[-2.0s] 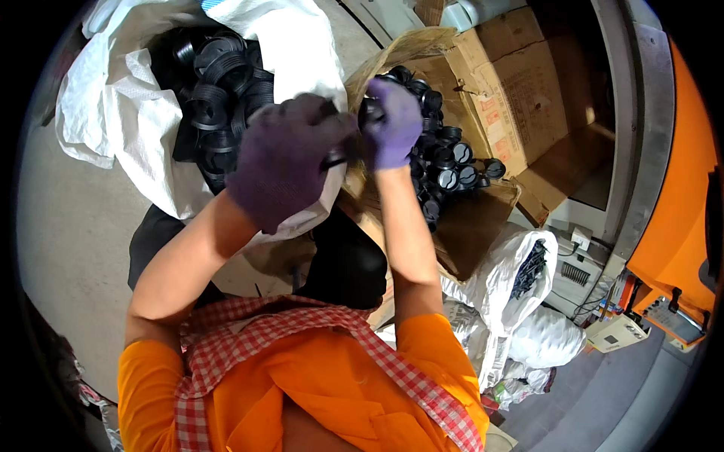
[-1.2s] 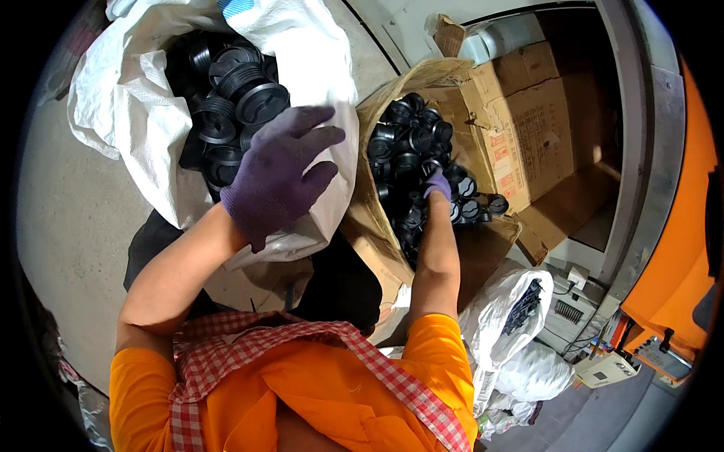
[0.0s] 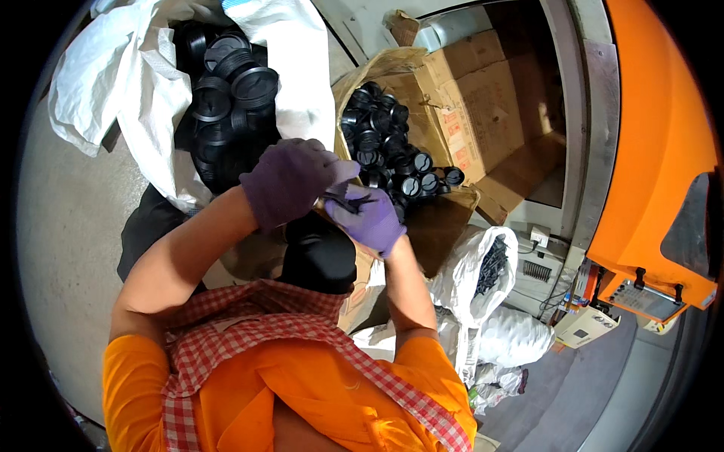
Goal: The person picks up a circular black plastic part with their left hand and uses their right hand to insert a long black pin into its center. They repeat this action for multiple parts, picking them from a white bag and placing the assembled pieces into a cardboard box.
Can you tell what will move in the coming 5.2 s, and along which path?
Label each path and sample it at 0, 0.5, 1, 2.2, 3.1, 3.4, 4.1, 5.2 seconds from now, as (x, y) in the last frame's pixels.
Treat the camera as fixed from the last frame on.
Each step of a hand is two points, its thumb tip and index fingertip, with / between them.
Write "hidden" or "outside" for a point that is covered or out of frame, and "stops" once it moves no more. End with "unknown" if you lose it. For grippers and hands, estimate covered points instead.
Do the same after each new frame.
black plastic cap: (322, 186) (348, 170) hidden hidden hidden hidden hidden hidden
black plastic cap: hidden hidden hidden (324, 193) (330, 148) (342, 184) hidden hidden
black plastic cap: hidden hidden hidden (368, 141) (364, 214) (347, 208) hidden hidden
bunch of black plastic pins: (348, 202) (389, 153) hidden hidden hidden (403, 165) hidden hidden
left hand: (327, 189)/(354, 165) (345, 173)/(362, 145) (273, 115)/(293, 78) (321, 185)/(340, 168) (330, 151)/(350, 123) (346, 189)/(364, 155) (264, 122)/(289, 83) (352, 147)/(356, 107)
right hand: (333, 211)/(331, 199) (370, 132)/(379, 111) (391, 188)/(398, 188) (377, 190)/(380, 166) (394, 187)/(387, 196) (370, 151)/(356, 150) (365, 199)/(372, 194) (380, 187)/(388, 161)

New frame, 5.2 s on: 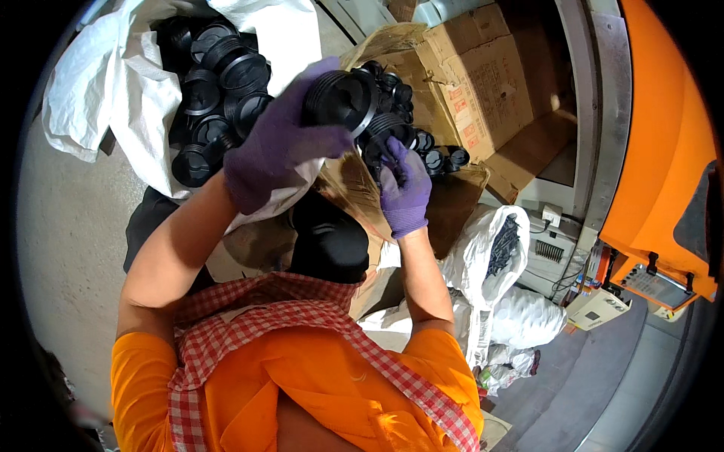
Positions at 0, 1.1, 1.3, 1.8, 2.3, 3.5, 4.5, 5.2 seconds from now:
black plastic cap: (340, 102) (328, 169) (337, 162) hidden hidden hidden hidden hidden
black plastic cap: (386, 138) (360, 188) (348, 192) hidden hidden hidden hidden hidden
black plastic cap: hidden hidden hidden hidden hidden (419, 146) (323, 157) (319, 149)
left hand: (348, 130)/(351, 88) (323, 164)/(338, 165) (337, 173)/(363, 146) (213, 86)/(230, 48) (281, 74)/(292, 36) (354, 148)/(357, 127) (318, 164)/(330, 147) (305, 150)/(324, 123)
right hand: (384, 170)/(391, 142) (419, 166)/(390, 173) (365, 128)/(369, 117) (509, 214)/(520, 216) (467, 195)/(474, 185) (410, 172)/(416, 167) (341, 185)/(348, 171) (345, 115)/(339, 115)

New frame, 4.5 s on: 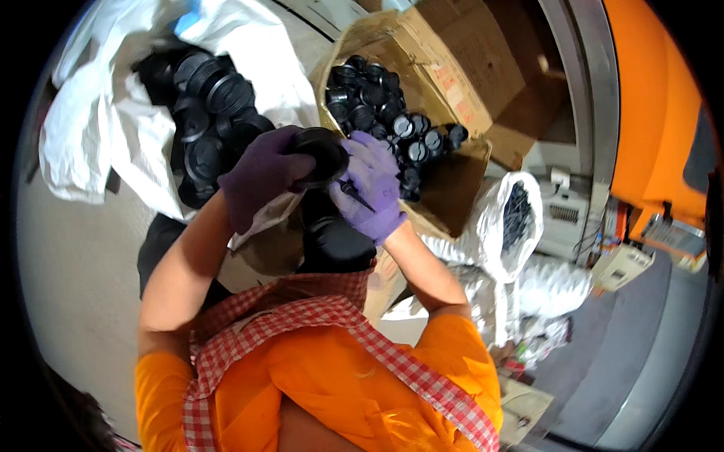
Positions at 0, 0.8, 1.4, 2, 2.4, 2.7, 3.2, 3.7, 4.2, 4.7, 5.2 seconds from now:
black plastic cap: hidden hidden hidden (372, 97) (297, 164) (293, 186) (319, 139) hidden hidden hidden hidden
bunch of black plastic pins: (356, 197) hidden hidden hidden hidden (346, 180) hidden hidden hidden hidden hidden
left hand: (313, 163)/(323, 145) (300, 152)/(313, 124) (256, 127)/(261, 81) (331, 162)/(330, 114) (291, 163)/(308, 130) (285, 183)/(311, 155) (308, 146)/(336, 115) (235, 81)/(227, 33) (278, 107)/(285, 67) (263, 112)/(269, 76) (307, 132)/(313, 93)
right hand: (341, 179)/(344, 164) (332, 112)/(327, 114) (348, 170)/(349, 170) (354, 143)/(365, 131) (336, 157)/(339, 134) (328, 204)/(321, 206) (333, 114)/(337, 100) (356, 170)/(358, 170) (350, 170)/(354, 169) (370, 163)/(374, 163) (390, 153)/(394, 149)

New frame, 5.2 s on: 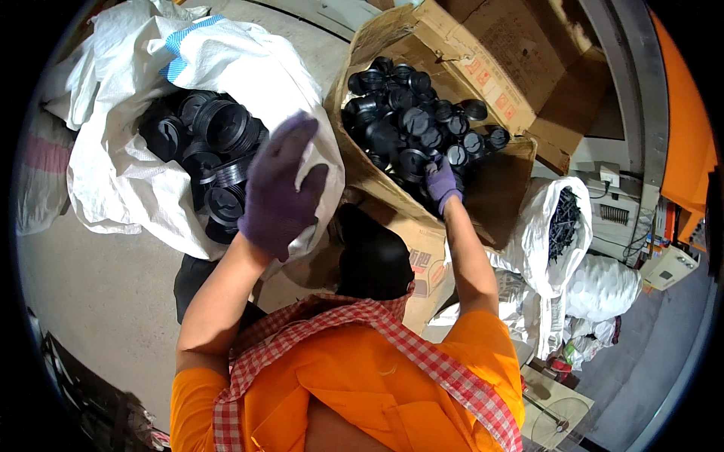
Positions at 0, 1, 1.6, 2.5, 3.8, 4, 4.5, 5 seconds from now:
black plastic cap: (412, 165) (297, 192) (255, 167) hidden hidden hidden hidden hidden
black plastic cap: hidden hidden hidden hidden (279, 183) (283, 185) (261, 166) hidden
black plastic cap: hidden hidden hidden hidden (352, 148) (365, 172) (352, 196) (247, 134)
bunch of black plastic pins: hidden hidden (379, 182) hidden (326, 206) (327, 200) (406, 145) hidden
left hand: (313, 168)/(310, 126) (298, 186)/(310, 171) (277, 190)/(279, 163) (234, 131)/(211, 90) (277, 183)/(284, 152) (284, 181)/(292, 163) (291, 205)/(288, 151) (237, 142)/(245, 96)
right hand: (424, 160)/(428, 153) (349, 205)/(347, 191) (345, 227)/(343, 231) (358, 112)/(358, 113) (323, 204)/(319, 183) (321, 199)/(318, 173) (356, 175)/(334, 176) (355, 74)/(353, 67)

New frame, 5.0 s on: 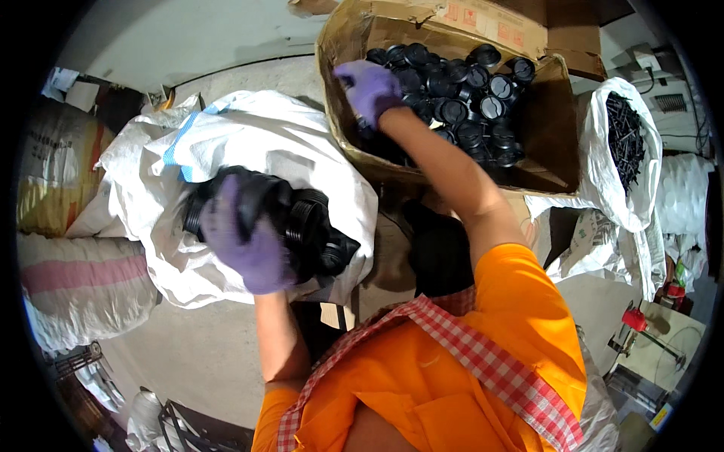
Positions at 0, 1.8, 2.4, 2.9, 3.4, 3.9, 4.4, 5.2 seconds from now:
black plastic cap: hidden (303, 214) (294, 219) (323, 228) (287, 230) hidden hidden hidden
black plastic cap: hidden (363, 151) (351, 206) (375, 222) (398, 236) (367, 231) hidden hidden
bunch of black plastic pins: hidden (377, 166) (374, 191) (372, 214) (417, 174) (495, 137) hidden hidden
left hand: (255, 210)/(237, 176) (297, 203)/(278, 165) (263, 207)/(290, 179) (311, 226)/(326, 190) (295, 243)/(295, 202) (354, 228)/(364, 202) (223, 222)/(179, 202) (201, 263)/(167, 259)
right hand: (341, 88)/(338, 81) (377, 182)/(375, 172) (343, 239)/(318, 216) (363, 217)/(342, 198) (405, 217)/(392, 223) (502, 124)/(502, 112) (626, 132)/(631, 124) (642, 97)/(642, 86)

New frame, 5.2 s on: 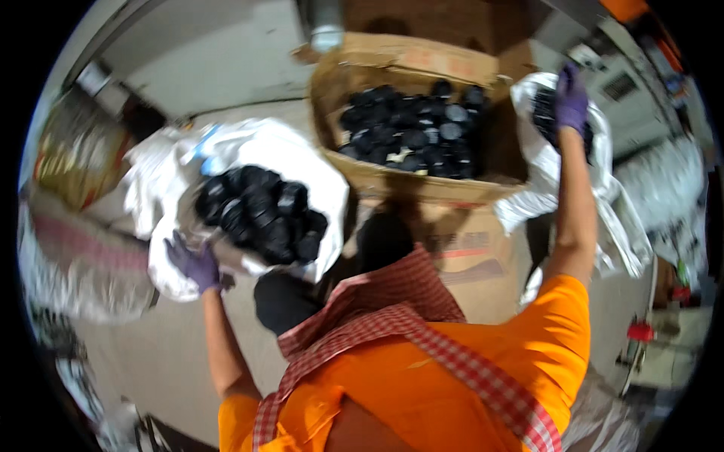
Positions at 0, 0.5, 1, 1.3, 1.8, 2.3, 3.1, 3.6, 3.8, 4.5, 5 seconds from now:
white woven sack with blue stripe: (247, 206) (237, 203) (234, 174) (250, 180) stops
left hand: (205, 243)/(178, 231) (175, 223)/(181, 222) (140, 234)/(144, 216) (163, 266)/(155, 259) (289, 222)/(294, 201) (364, 234)/(370, 213) (393, 195)/(390, 185) (413, 198)/(408, 192) (425, 198)/(420, 194) (422, 196)/(418, 194) (398, 200)/(396, 187)
right hand: (557, 74)/(559, 67) (308, 178)/(314, 165) (348, 81)/(346, 77) (422, 208)/(419, 210) (412, 269)/(411, 268) (436, 255)/(433, 255) (398, 229)/(399, 220) (406, 238)/(410, 228) (434, 248)/(435, 235) (511, 110)/(514, 106) (481, 136)/(486, 131)

